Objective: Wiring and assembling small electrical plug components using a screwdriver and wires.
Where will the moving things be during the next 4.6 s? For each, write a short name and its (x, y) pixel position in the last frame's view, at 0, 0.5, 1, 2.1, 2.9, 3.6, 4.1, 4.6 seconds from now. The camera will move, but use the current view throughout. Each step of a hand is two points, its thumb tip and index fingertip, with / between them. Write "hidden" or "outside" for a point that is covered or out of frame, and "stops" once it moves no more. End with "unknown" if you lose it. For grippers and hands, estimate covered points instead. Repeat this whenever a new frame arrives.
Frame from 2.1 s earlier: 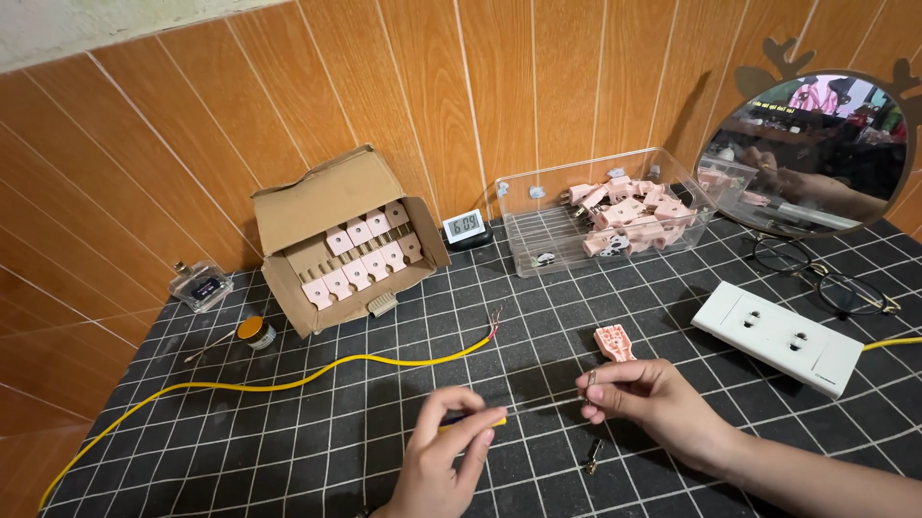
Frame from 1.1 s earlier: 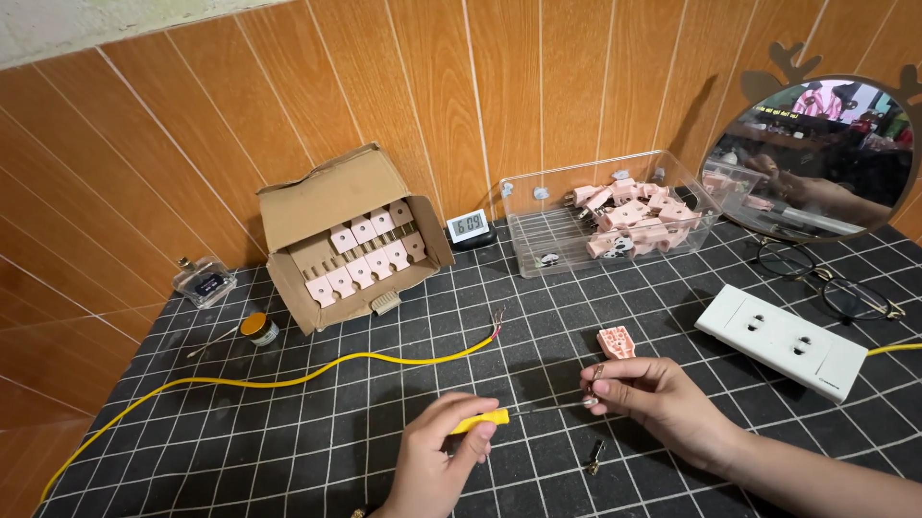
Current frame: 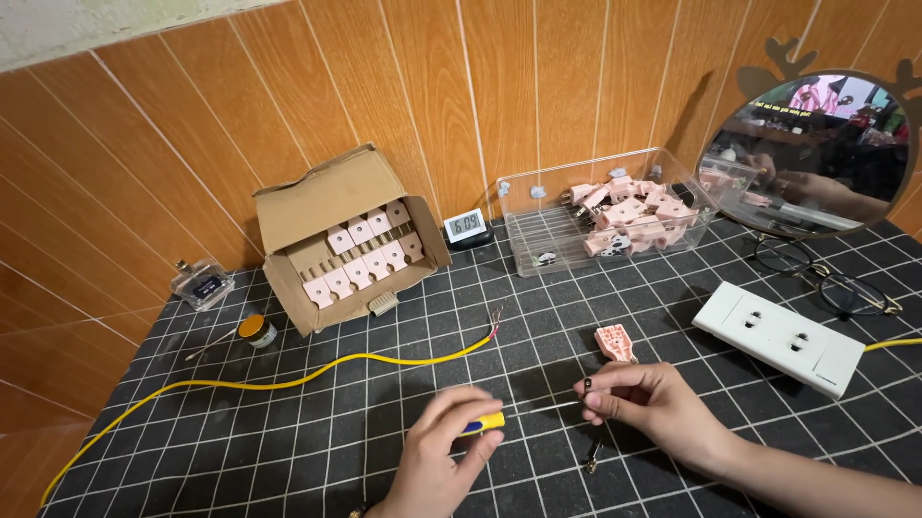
metal plug pin: (586, 390) (587, 391) (589, 381) (576, 421) (570, 409) stops
metal plug pin: (592, 456) (592, 456) (592, 456) (592, 456) (588, 461) (589, 430) (592, 387) (593, 387)
left hand: (499, 432)/(502, 405) (494, 427)/(502, 406) (477, 412)/(490, 398) (490, 424)/(495, 407) (490, 425)/(495, 406) (490, 424)/(495, 406) (496, 434)/(499, 411) (497, 432)/(501, 414)
right hand: (589, 405)/(576, 393) (589, 405)/(575, 394) (596, 385)/(583, 381) (585, 416)/(571, 400) (605, 463)/(595, 455) (589, 438)/(584, 434) (595, 393)/(579, 392) (599, 396)/(581, 388)

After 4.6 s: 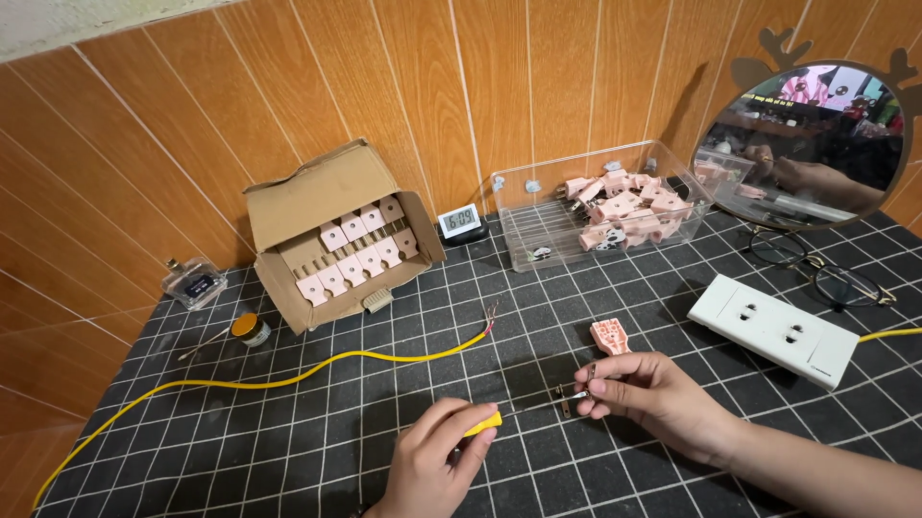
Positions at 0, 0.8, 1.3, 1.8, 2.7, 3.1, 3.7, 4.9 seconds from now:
yellow and blue screwdriver: (490, 420) (494, 423) (493, 427) (491, 422) (493, 432) (507, 446) (510, 457) (510, 457)
yellow cable with stripped ends: (282, 381) (282, 381) (282, 381) (282, 381) (282, 381) (282, 381) (286, 381) (321, 422)
metal plug pin: (588, 381) (589, 385) (588, 385) (589, 385) (587, 385) (593, 373) (581, 397) (557, 422)
left hand: (492, 428)/(495, 410) (491, 430)/(501, 414) (493, 434)/(499, 413) (494, 428)/(502, 412) (484, 422)/(502, 422) (518, 456)/(523, 436) (471, 360)/(465, 341) (534, 421)/(543, 400)
right hand: (594, 390)/(576, 383) (591, 397)/(576, 390) (591, 398)/(577, 387) (592, 397)/(578, 388) (588, 397)/(576, 389) (596, 383)/(582, 372) (580, 410)/(571, 401) (594, 395)/(578, 386)

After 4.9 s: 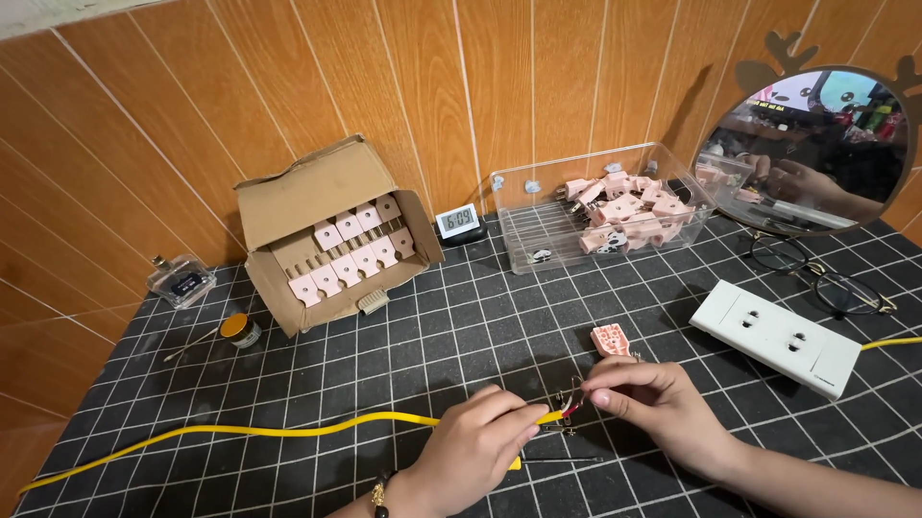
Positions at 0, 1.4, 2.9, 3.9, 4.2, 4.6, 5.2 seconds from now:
metal plug pin: (563, 407) (563, 407) hidden (587, 394) (582, 393) stops
left hand: (534, 427)/(544, 406) (522, 413)/(535, 392) (515, 405)/(526, 386) (535, 433)/(546, 414) (536, 435)/(547, 417) (537, 440)/(550, 424) (537, 445)/(556, 424)
right hand: (595, 401)/(579, 391) (588, 397)/(583, 404) (586, 419)/(569, 398) (594, 391)/(599, 391) (591, 393)/(581, 397) (590, 397)/(582, 397) (588, 388)/(580, 389)

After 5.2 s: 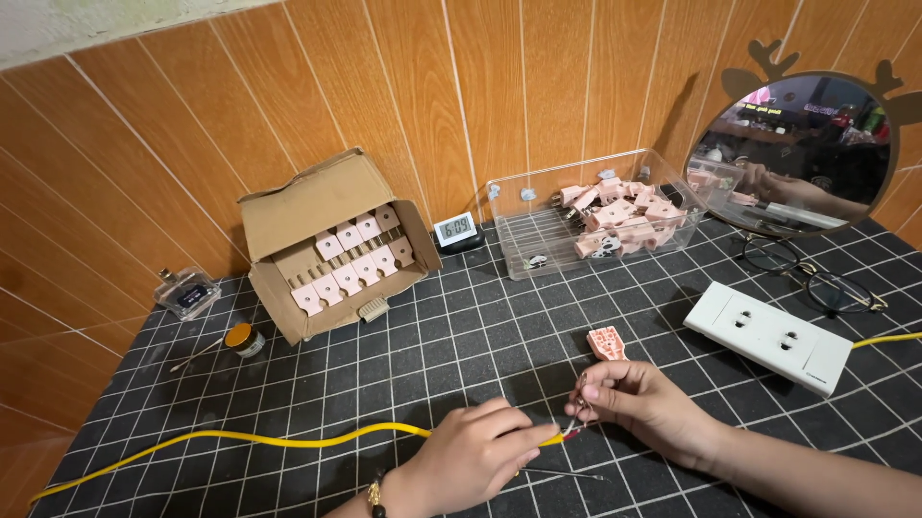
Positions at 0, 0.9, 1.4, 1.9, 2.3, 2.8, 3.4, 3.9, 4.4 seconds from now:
yellow and blue screwdriver: (519, 469) (481, 357) (494, 394) (500, 397) (500, 398) (506, 397) (514, 427) (493, 401) (496, 406)
left hand: (535, 450)/(553, 430) (486, 378)/(489, 343) (494, 391)/(494, 394) (502, 408)/(504, 394) (496, 400)/(497, 390) (476, 413)/(502, 413) (514, 418)/(503, 407) (501, 411)/(495, 402) (506, 415)/(491, 406)

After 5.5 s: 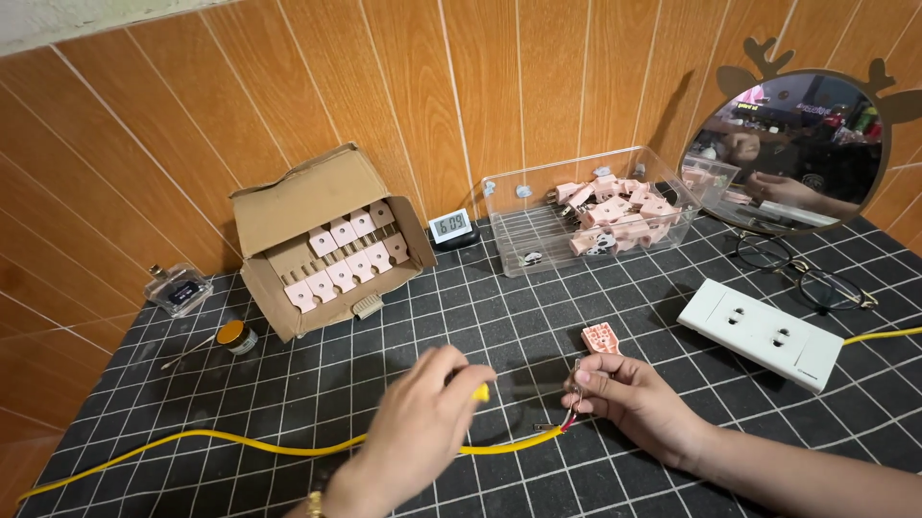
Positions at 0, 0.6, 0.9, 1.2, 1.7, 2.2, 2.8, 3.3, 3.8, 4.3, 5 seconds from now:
yellow and blue screwdriver: (480, 393) (507, 454) (508, 459) (506, 456) (488, 426) (501, 451) (501, 451) (492, 441) (493, 446) (494, 449) (502, 457)
yellow cable with stripped ends: (313, 452) (313, 449) (313, 449) (311, 446) (305, 435) (313, 452) (310, 443) (306, 436) (302, 441) (302, 443) (312, 441)
metal plug pin: (575, 376) (559, 365) (561, 365) (560, 362) (559, 346) (559, 353) (559, 354) (552, 348) (549, 350) (548, 350) (561, 363)
metal plug pin: (545, 427) (545, 427) (545, 427) (545, 427) (545, 427) (545, 427) (545, 427) (545, 427) (554, 418) (562, 410) (576, 377)
left hand: (473, 403)/(490, 372) (532, 442)/(515, 439) (531, 440)/(513, 439) (530, 439)/(512, 437) (518, 416)/(514, 419) (533, 432)/(520, 434) (529, 433)/(514, 432) (522, 425)/(508, 425) (522, 428)/(509, 429) (524, 429)/(509, 431) (531, 438)/(519, 435)
right hand: (579, 376)/(574, 380) (574, 402)/(568, 393) (569, 401)/(565, 394) (570, 402)/(564, 405) (575, 394)/(574, 397) (585, 397)/(581, 399) (588, 390)/(579, 402) (588, 388)/(571, 374) (561, 438)/(541, 414) (569, 415)/(561, 404) (588, 380)/(577, 375)

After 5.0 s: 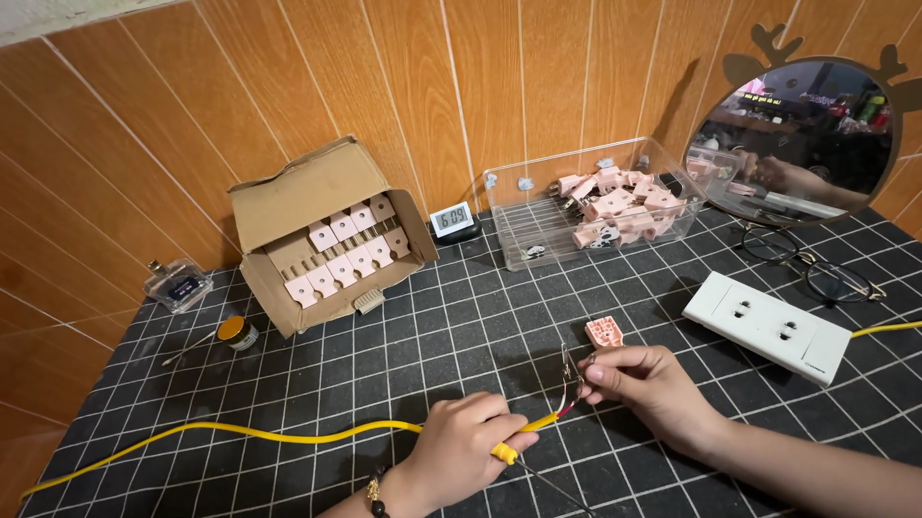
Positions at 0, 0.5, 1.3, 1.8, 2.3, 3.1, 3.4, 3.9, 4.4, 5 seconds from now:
yellow and blue screwdriver: (506, 453) (503, 446) (500, 385) (492, 395) (514, 414) (507, 402) (504, 401) (497, 404) (507, 403) (459, 366)
left hand: (536, 434)/(523, 431) (530, 430)/(514, 435) (497, 405)/(499, 383) (494, 396)/(489, 393) (520, 428)/(506, 411) (500, 425)/(509, 414) (494, 417)/(509, 415) (509, 418)/(497, 385) (504, 422)/(520, 414) (529, 444)/(531, 422)

